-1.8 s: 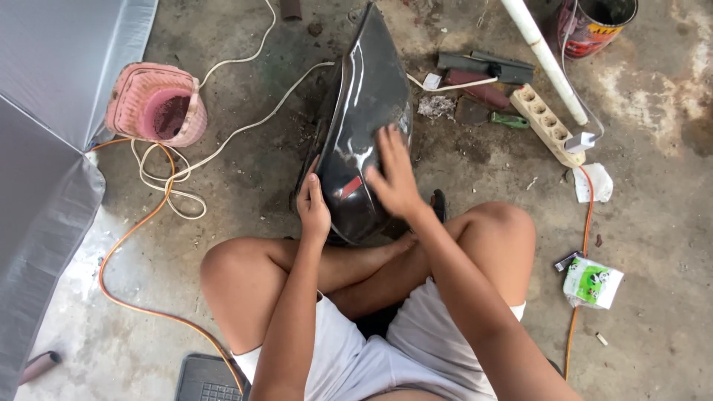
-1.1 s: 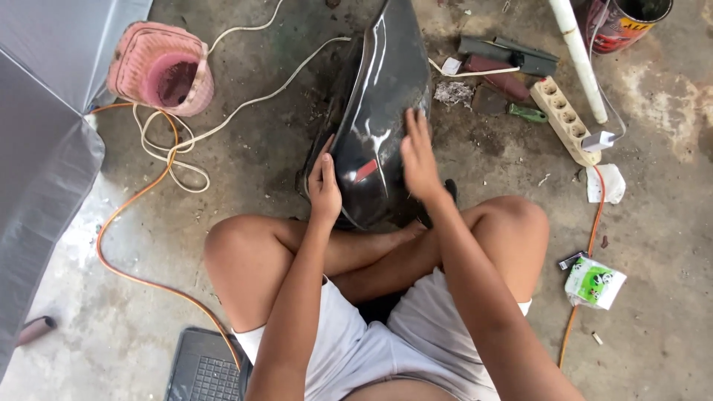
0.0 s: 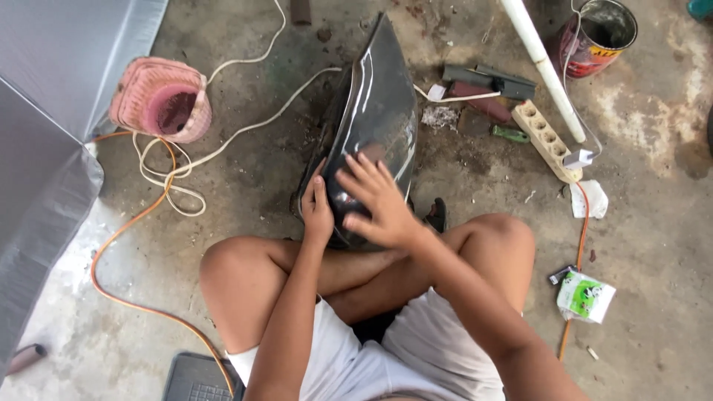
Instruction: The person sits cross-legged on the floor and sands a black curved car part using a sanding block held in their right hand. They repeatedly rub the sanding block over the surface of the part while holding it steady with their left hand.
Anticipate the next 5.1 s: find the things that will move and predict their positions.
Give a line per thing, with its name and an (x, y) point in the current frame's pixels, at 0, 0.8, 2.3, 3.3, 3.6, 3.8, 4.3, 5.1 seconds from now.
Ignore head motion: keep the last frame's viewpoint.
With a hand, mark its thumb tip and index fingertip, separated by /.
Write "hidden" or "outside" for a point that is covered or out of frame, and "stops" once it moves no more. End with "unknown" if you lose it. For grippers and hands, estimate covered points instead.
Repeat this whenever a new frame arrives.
left hand: (318, 180)/(325, 161) (313, 184)/(319, 165) (314, 180)/(319, 163) (318, 178)/(323, 161) (319, 179)/(322, 162) (320, 180)/(323, 162) (325, 179)/(324, 161) (344, 145)/(332, 125)
right hand: (342, 224)/(337, 174) (377, 169)/(373, 132) (365, 186)/(364, 145) (370, 181)/(376, 142) (374, 172)/(380, 135) (377, 170)/(377, 135) (374, 173)/(379, 136) (361, 206)/(366, 166)

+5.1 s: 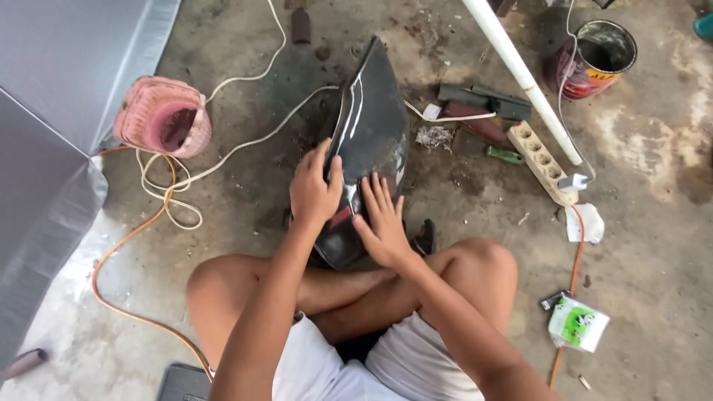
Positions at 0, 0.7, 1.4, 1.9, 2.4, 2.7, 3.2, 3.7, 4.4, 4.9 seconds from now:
small brown sanding block: (372, 180) (373, 179) (372, 180) (384, 166) (391, 152) (382, 166) (391, 153) (385, 166) (388, 156) (377, 176)
right hand: (355, 218)/(362, 179) (342, 225)/(356, 178) (349, 225)/(356, 179) (358, 203)/(364, 163) (366, 176)/(372, 144) (353, 209)/(360, 165) (370, 177)/(376, 146) (351, 206)/(359, 163) (366, 181)/(372, 147) (346, 224)/(351, 177)

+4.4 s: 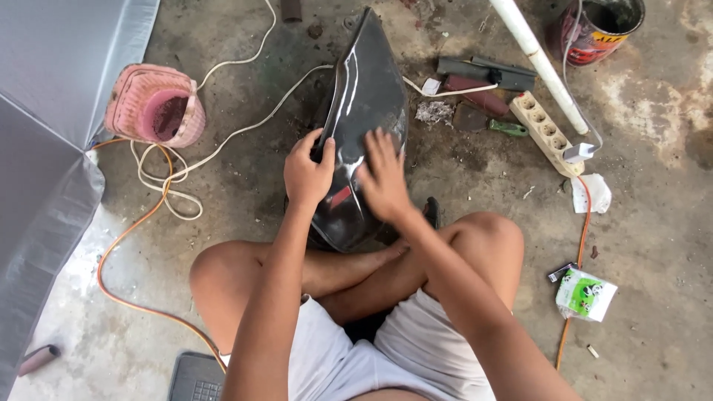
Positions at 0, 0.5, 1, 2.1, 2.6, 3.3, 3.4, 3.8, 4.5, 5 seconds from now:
small brown sanding block: (381, 140) (370, 161) (380, 140) (381, 140) (368, 159) (375, 157) (385, 144) (382, 146) (382, 150) (369, 165)
right hand: (360, 167)/(365, 132) (342, 212)/(344, 164) (359, 169)/(361, 135) (362, 167)/(363, 134) (338, 215)/(343, 162) (347, 203)/(351, 158) (369, 169)/(372, 136) (359, 180)/(366, 141) (364, 178)/(370, 141) (361, 204)/(360, 170)

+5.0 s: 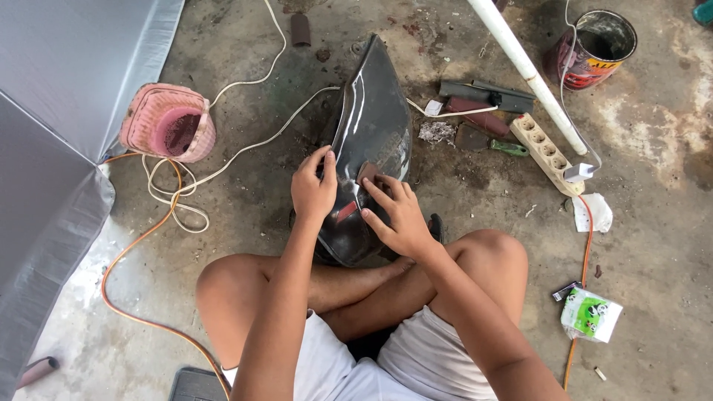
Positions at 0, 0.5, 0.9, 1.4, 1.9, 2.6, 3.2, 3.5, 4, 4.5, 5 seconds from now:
small brown sanding block: (371, 175) (379, 162) (383, 156) hidden hidden hidden (389, 157) (391, 155) (393, 148) hidden hidden
right hand: (363, 213)/(362, 179) (354, 194)/(364, 154) (353, 188)/(373, 148) (341, 211)/(367, 167) (350, 183)/(380, 152) (343, 201)/(369, 165) (370, 174)/(381, 151) (383, 170)/(385, 147) (384, 161)/(385, 140) (364, 190)/(359, 164) (381, 175)/(378, 152)

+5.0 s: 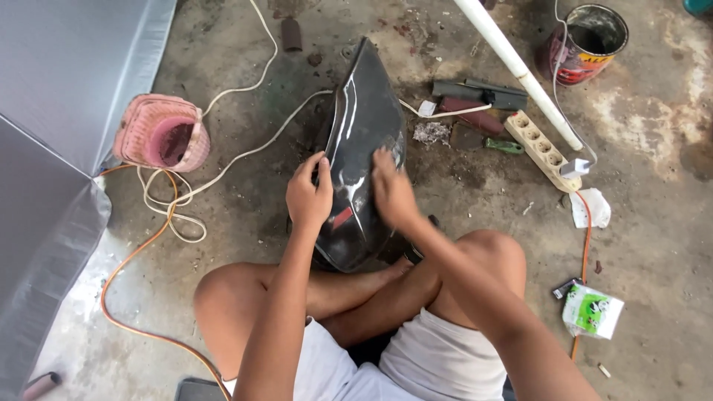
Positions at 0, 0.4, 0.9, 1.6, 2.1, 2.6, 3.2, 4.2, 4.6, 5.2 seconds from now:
right hand: (377, 174)/(373, 152) (361, 191)/(352, 164) (367, 167)/(367, 146) (358, 186)/(356, 159) (374, 158)/(372, 137) (363, 182)/(359, 157) (365, 177)/(360, 154) (371, 162)/(365, 143) (378, 159)/(375, 141) (366, 168)/(360, 151)

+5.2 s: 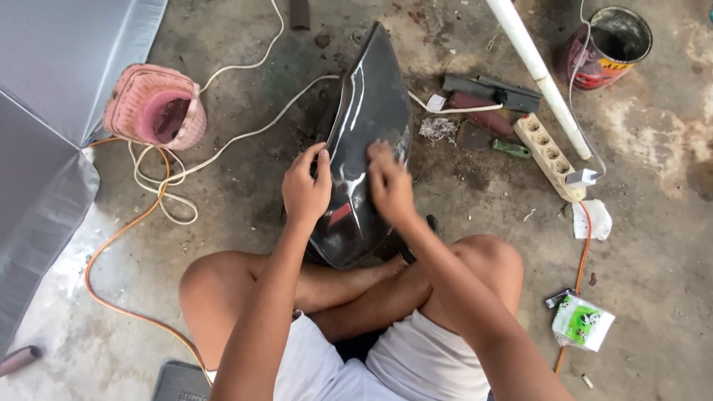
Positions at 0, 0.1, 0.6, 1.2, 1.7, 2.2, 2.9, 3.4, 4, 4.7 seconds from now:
right hand: (371, 167)/(366, 149) (367, 177)/(358, 156) (366, 173)/(362, 151) (364, 180)/(355, 158) (379, 159)/(375, 141) (373, 176)/(367, 157) (384, 156)/(378, 137) (369, 182)/(362, 160) (367, 186)/(361, 160) (371, 193)/(366, 168)

